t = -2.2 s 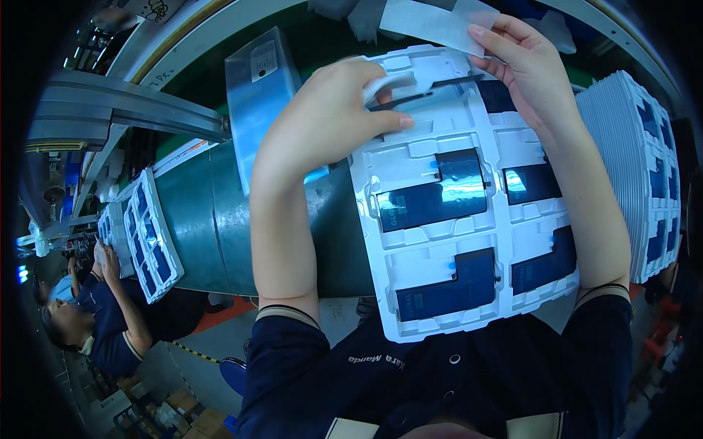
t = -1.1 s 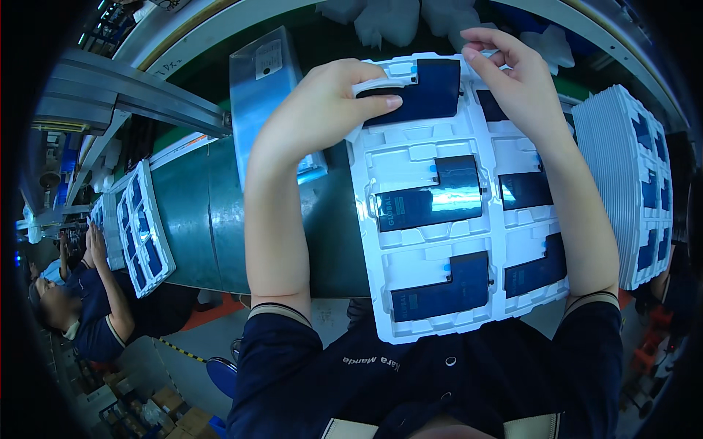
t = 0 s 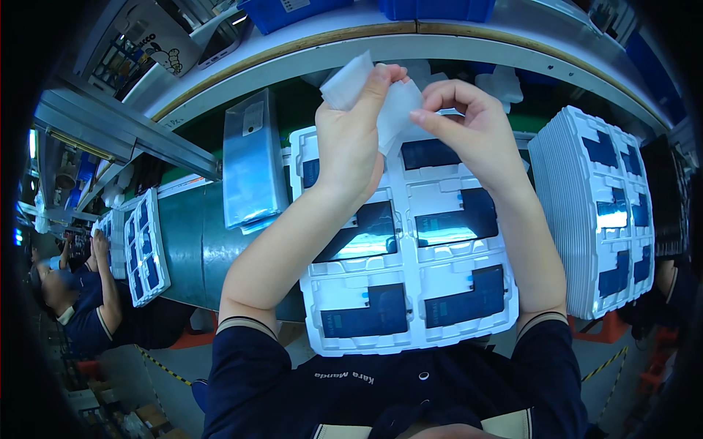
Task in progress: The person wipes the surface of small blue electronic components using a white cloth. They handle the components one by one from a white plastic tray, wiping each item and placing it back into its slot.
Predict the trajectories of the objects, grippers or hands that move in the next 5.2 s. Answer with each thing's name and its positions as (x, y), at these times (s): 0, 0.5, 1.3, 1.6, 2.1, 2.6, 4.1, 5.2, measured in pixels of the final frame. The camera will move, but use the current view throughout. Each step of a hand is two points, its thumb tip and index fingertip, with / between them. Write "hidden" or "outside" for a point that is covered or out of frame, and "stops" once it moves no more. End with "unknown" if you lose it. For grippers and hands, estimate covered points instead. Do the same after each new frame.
dark blue L-shaped battery: (431, 154) (431, 154) (446, 149) (455, 166) (449, 228) (445, 143) (439, 149) (439, 149)
dark blue L-shaped battery: (459, 223) (459, 223) (459, 223) (459, 223) (459, 223) (459, 223) (461, 221) (466, 267)
thin stack of white foam sheets: (371, 97) (382, 111) (415, 147) (395, 150) (405, 187) (396, 136) (425, 233) (404, 253)
white foam sheet: hidden hidden (464, 93) (454, 118) (440, 144) hidden hidden hidden
white foam sheet: hidden hidden hidden hidden hidden hidden (462, 115) (456, 215)
left hand: (378, 70)/(394, 74) (371, 71)/(402, 84) (417, 157)/(400, 139) (417, 185)/(410, 175) (416, 220)/(415, 202) (420, 158)/(409, 140) (430, 241)/(415, 219) (426, 276)/(417, 262)
right hand: (415, 119)/(422, 97) (428, 106)/(423, 103) (491, 91)/(488, 84) (472, 111)/(470, 103) (451, 141)/(446, 126) (460, 125)/(451, 106) (500, 128)/(497, 113) (477, 204)/(473, 180)

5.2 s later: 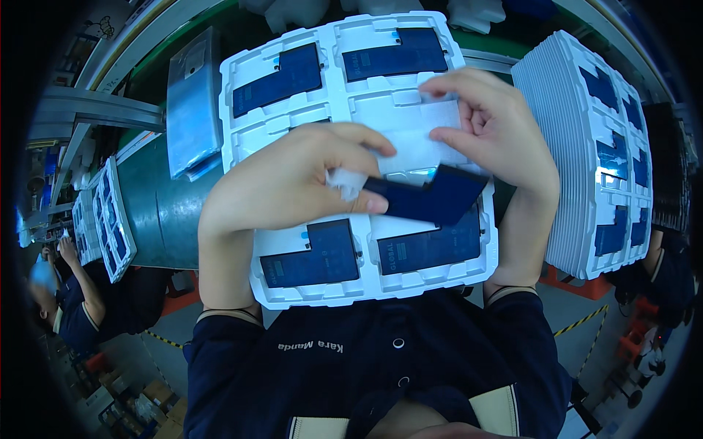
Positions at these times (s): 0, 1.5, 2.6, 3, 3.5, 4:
dark blue L-shaped battery: (431, 200) (419, 140) stops
dark blue L-shaped battery: (432, 248) (432, 248) (448, 255) (455, 258) (442, 238) (431, 241)
thin stack of white foam sheets: (347, 182) (328, 244) (395, 331) (394, 277) (403, 270) (340, 297)
white foam sheet: hidden (431, 224) (420, 248) (431, 238) hidden hidden
left hand: (376, 211)/(365, 193) (376, 261)/(380, 221) (368, 322)/(382, 314) (397, 284)/(399, 276) (377, 261)/(410, 234) (350, 272)/(366, 254)
right hand: (445, 123)/(438, 93) (463, 250)/(483, 236) (461, 237)/(465, 221) (568, 234)/(597, 203) (623, 267)/(636, 263) (630, 263)/(628, 244)

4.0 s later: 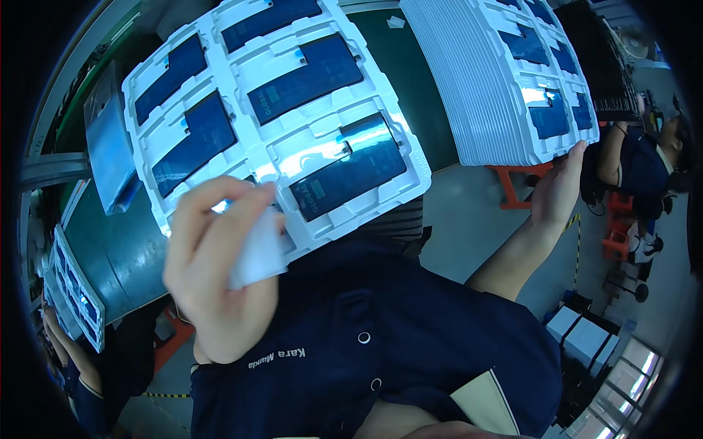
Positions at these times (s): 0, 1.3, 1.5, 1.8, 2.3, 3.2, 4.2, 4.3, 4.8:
white plastic tray of batteries: (540, 55) (501, 16) (420, 37) (286, 98) (214, 143) (203, 151) stops
dark blue L-shaped battery: (549, 117) (535, 82) (400, 118) (246, 206) (211, 257) (211, 257) (240, 291) (243, 294) (237, 234)
dark blue L-shaped battery: (525, 45) (483, 0) (342, 1) (213, 98) (187, 150) stops
dark blue L-shaped battery: hidden outside outside (181, 47) (157, 90) stops
dark blue L-shaped battery: hidden hidden hidden outside (256, 15) stops
thin stack of white foam sheets: (258, 248) (128, 268) (129, 253) (147, 243) (178, 227) (152, 274) (216, 309) (207, 303) (205, 251)
white foam sheet: hidden hidden hidden hidden hidden (200, 239) (222, 242) (225, 238) hidden
left hand: (264, 221)/(265, 189) (128, 243)/(124, 226) (129, 234)/(126, 213) (151, 226)/(144, 197) (184, 227)/(153, 188) (125, 266)/(134, 214) (226, 305)/(212, 298) (218, 297)/(207, 290) (218, 251)/(206, 235)
right hand: (583, 143)/(575, 132) (576, 117)/(554, 83) (493, 160)/(446, 106) (334, 211)/(287, 191) (299, 323)/(275, 345) (218, 219)/(209, 200) (263, 219)/(244, 204) (255, 214)/(231, 197) (272, 207)/(253, 177)

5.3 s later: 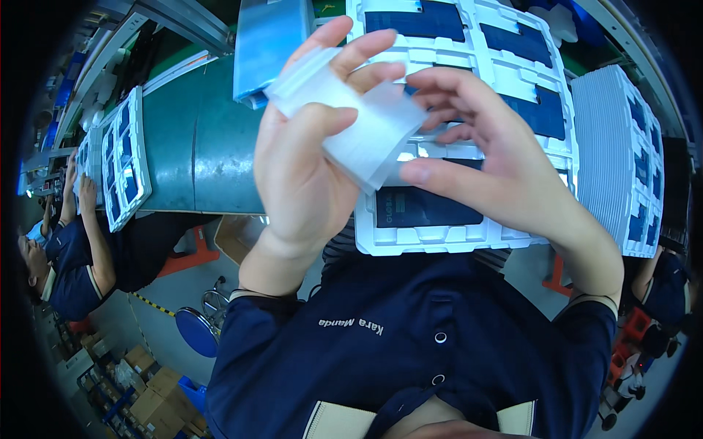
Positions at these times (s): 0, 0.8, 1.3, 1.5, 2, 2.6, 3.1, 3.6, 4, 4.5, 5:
dark blue L-shaped battery: (430, 100) (435, 100) (435, 147) (441, 169) (440, 96) (428, 101) stops
dark blue L-shaped battery: (420, 22) (420, 22) (420, 22) (420, 22) (420, 22) (420, 22) (420, 22) (421, 18) (398, 63) (386, 89) (393, 50)
thin stack of white foam sheets: (349, 119) (383, 103) (347, 142) (368, 156) (364, 89) (318, 48) outside (336, 9) (320, 31) (328, 40) hidden
white foam sheet: hidden (458, 35) (431, 83) (422, 95) hidden hidden hidden hidden hidden hidden hidden
white foam sheet: hidden hidden hidden hidden hidden hidden (404, 8) outside (412, 10) (412, 22) (409, 21)
left hand: (350, 97)/(347, 23) (398, 119)/(383, 82) (368, 146)/(366, 127) (378, 162)/(377, 146) (391, 98)/(390, 88) (355, 15)/outside outside (392, 29)/(373, 17) (350, 49)/(349, 48) (353, 63)/(352, 67) (362, 29)/(364, 35)
right hand: (419, 164)/(411, 99) (497, 52)/(492, 36) (463, 84)/(456, 61) (458, 95)/(453, 74) (481, 61)/(476, 50) (469, 63)/(465, 46) (430, 1)/outside outside (449, 1)/outside (439, 19)/(440, 14) (444, 20)/outside

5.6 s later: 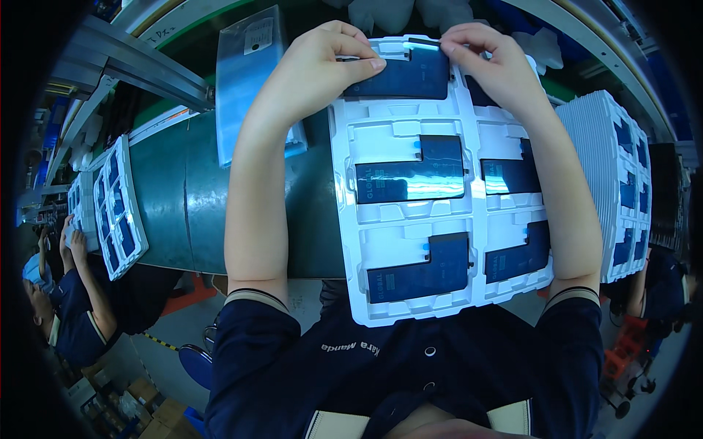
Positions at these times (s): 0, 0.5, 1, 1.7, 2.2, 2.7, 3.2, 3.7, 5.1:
dark blue L-shaped battery: (480, 93) (480, 93) (492, 92) (509, 90) (511, 191) (509, 152) (508, 90) (507, 91) (564, 111)
white foam sheet: hidden hidden (379, 58) (537, 36) (487, 81) (493, 83) hidden hidden hidden
thick banded bundle of white foam sheets: hidden hidden hidden (488, 34) (488, 34) (488, 34) (488, 34) (488, 34) (466, 28)
left hand: (378, 70)/(370, 64) (375, 81)/(369, 69) (344, 1)/outside (494, 99)/(470, 67) (488, 179)/(477, 164) (486, 146)/(469, 135) (484, 90)/(474, 75) (483, 92)/(486, 76) (528, 63)/(491, 8)
right hand: (449, 49)/(444, 41) (437, 61)/(443, 58) (446, 49)/(426, 46) (558, 52)/(557, 45) (511, 85)/(511, 78) (507, 92)/(504, 69) (531, 59)/(529, 48) (479, 56)/(488, 30) (597, 75)/(566, 29)

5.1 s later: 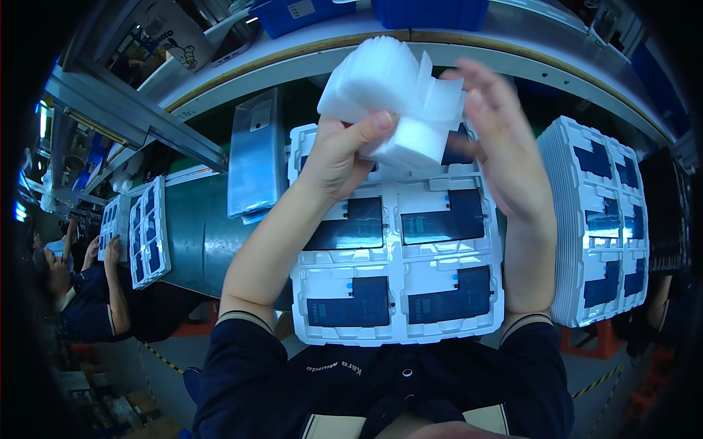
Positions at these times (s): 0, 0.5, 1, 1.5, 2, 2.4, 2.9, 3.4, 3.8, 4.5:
thick banded bundle of white foam sheets: (390, 101) (392, 104) (407, 107) (405, 106) (409, 104) (412, 141) (415, 113) (416, 123) (406, 112) (409, 122)
left hand: (395, 125)/(389, 82) (384, 114)/(367, 66) (380, 103)/(382, 74) (381, 104)/(383, 75) (378, 99)/(393, 76) (384, 105)/(411, 108) (402, 130)/(399, 96) (401, 133)/(403, 98) (383, 112)/(397, 91) (397, 123)/(405, 100)
right hand: (463, 106)/(455, 71) (414, 149)/(436, 78) (441, 120)/(453, 81) (446, 119)/(463, 115) (422, 143)/(423, 99) (441, 154)/(418, 107) (483, 133)/(455, 91) (468, 142)/(445, 100) (451, 138)/(452, 107) (449, 148)/(430, 122)

